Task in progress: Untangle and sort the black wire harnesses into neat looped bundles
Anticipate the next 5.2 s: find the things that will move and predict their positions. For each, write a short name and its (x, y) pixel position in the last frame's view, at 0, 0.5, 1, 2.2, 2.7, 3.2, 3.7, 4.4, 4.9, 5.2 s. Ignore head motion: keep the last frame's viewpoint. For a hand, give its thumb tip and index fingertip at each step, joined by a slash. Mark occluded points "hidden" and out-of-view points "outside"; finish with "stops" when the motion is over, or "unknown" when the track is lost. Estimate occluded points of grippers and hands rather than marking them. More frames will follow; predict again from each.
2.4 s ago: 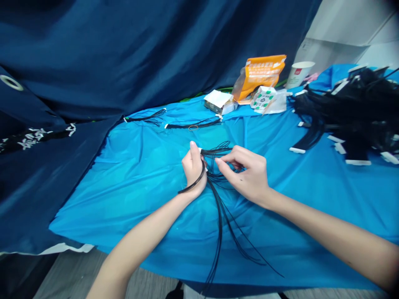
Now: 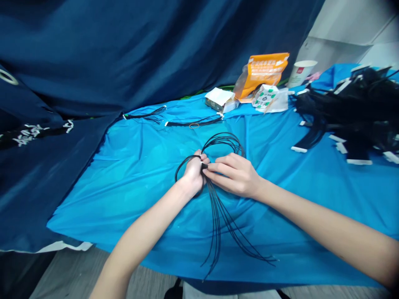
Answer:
black wire harness with white connectors: (208, 169) (208, 169) (211, 171) (214, 175) (218, 177) (210, 171) (208, 170) (209, 171) stops
left hand: (204, 153)/(201, 154) (202, 151)/(201, 156) (196, 139)/(201, 156) (197, 141)/(206, 161) (206, 144)/(212, 166) (203, 143)/(204, 158) (202, 140)/(202, 157) (197, 139)/(202, 156) (192, 139)/(201, 157) (194, 139)/(202, 157)
right hand: (210, 175)/(207, 175) (215, 168)/(209, 169) (277, 115)/(269, 106) (221, 161)/(221, 165) (219, 165)/(218, 167) (214, 181)/(207, 178) (213, 181)/(208, 183) (253, 125)/(246, 123) (222, 159)/(220, 164) (223, 159)/(222, 166)

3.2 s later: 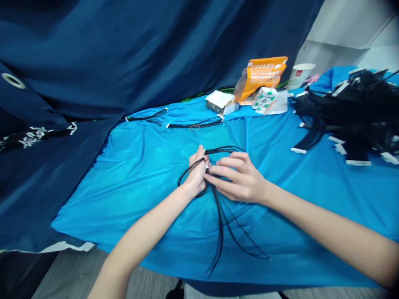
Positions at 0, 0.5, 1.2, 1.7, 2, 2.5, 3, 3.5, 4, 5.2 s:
black wire harness with white connectors: (210, 171) (208, 171) (209, 172) (211, 173) (212, 173) (212, 173) (212, 173) (217, 177) (214, 174) (207, 169)
left hand: (204, 144)/(204, 159) (202, 141)/(202, 158) (198, 141)/(202, 157) (193, 141)/(202, 158) (194, 140)/(202, 158) (194, 141)/(203, 158) (195, 142)/(203, 159) (206, 145)/(209, 165) (202, 142)/(207, 160) (200, 151)/(201, 158)
right hand: (214, 181)/(207, 178) (213, 181)/(208, 184) (251, 126)/(245, 124) (222, 160)/(220, 165) (223, 160)/(222, 167) (222, 162)/(220, 169) (223, 163)/(221, 170) (221, 164)/(219, 169) (218, 164)/(215, 161) (210, 176)/(207, 175)

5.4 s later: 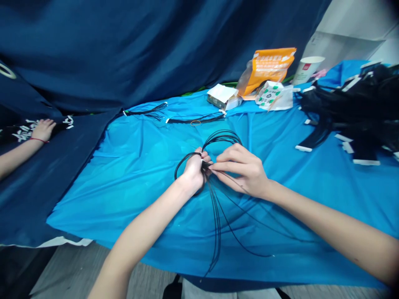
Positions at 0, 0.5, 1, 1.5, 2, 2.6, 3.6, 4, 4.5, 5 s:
black wire harness with white connectors: (207, 166) (209, 167) (212, 170) (213, 170) (219, 176) (213, 172) (209, 169) stops
left hand: (203, 149)/(203, 155) (196, 138)/(200, 153) (193, 134)/(202, 154) (193, 136)/(202, 154) (209, 139)/(212, 162) (206, 137)/(209, 155) (203, 139)/(204, 154) (203, 137)/(204, 153) (200, 136)/(202, 153) (192, 133)/(197, 151)
right hand: (214, 172)/(211, 170) (262, 119)/(244, 124) (229, 156)/(226, 158) (227, 157)/(225, 161) (222, 163)/(219, 163) (218, 167)/(211, 162) (212, 187)/(206, 187) (214, 184)/(209, 185) (215, 181)/(210, 182) (256, 123)/(250, 123)

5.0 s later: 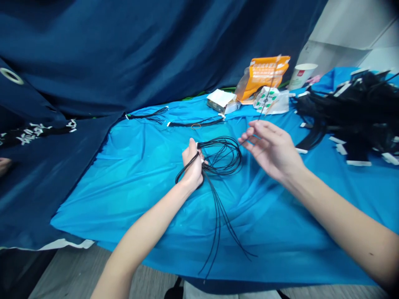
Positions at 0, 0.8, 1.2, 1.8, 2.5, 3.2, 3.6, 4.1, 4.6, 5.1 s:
black wire harness with white connectors: (209, 167) (215, 171) (216, 172) (219, 176) (206, 167) (209, 169) (208, 169) (211, 170) stops
left hand: (193, 136)/(198, 153) (193, 140)/(205, 160) (194, 143)/(207, 161) (204, 146)/(210, 165) (190, 137)/(198, 153) (202, 148)/(205, 157) (201, 147)/(203, 156) (195, 136)/(203, 154) stops
right hand: (253, 126)/(248, 126) (225, 160)/(225, 169) (223, 161)/(227, 170) (222, 164)/(221, 171) (216, 181)/(211, 182) (212, 176)/(212, 180) (211, 174)/(207, 174) (255, 126)/(247, 123) (229, 158)/(225, 161) (227, 159)/(226, 164)

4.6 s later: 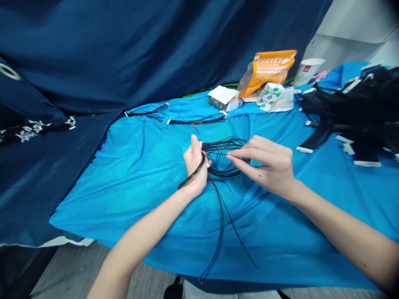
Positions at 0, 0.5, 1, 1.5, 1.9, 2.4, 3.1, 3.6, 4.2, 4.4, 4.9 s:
black wire harness with white connectors: (213, 169) (213, 170) (215, 172) (221, 176) (219, 176) (209, 170) (210, 168) (213, 167) (217, 174) stops
left hand: (193, 134)/(202, 154) (192, 135)/(203, 155) (197, 136)/(205, 157) (210, 140)/(215, 161) (210, 139)/(214, 159) (199, 138)/(205, 153) (197, 136)/(203, 152) (194, 136)/(202, 153) (199, 139)/(207, 160) (199, 139)/(207, 159) (204, 140)/(207, 160)
right hand: (231, 158)/(227, 161) (229, 159)/(228, 164) (227, 158)/(230, 167) (223, 164)/(221, 166) (223, 162)/(219, 158) (216, 185)/(211, 189) (218, 169)/(216, 170) (281, 113)/(280, 108) (222, 160)/(224, 169) stops

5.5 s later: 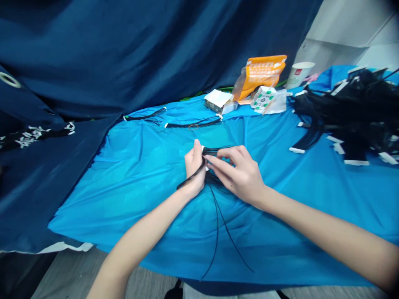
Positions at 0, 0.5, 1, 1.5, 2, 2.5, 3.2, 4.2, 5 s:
black wire harness with white connectors: (210, 174) (203, 169) (202, 168) (209, 170) (210, 174) (210, 174) (212, 175) stops
left hand: (198, 140)/(202, 159) (192, 145)/(196, 157) (190, 141)/(196, 155) (195, 139)/(200, 155) (195, 140)/(201, 159) (195, 141)/(202, 159) (197, 141)/(205, 160) (209, 141)/(210, 159) (210, 141)/(211, 159)
right hand: (215, 166)/(209, 161) (209, 185)/(205, 186) (213, 180)/(206, 180) (263, 128)/(257, 118) (219, 165)/(216, 167) (218, 165)/(216, 167) (217, 165)/(217, 168) (218, 163)/(222, 171) (219, 162)/(222, 171)

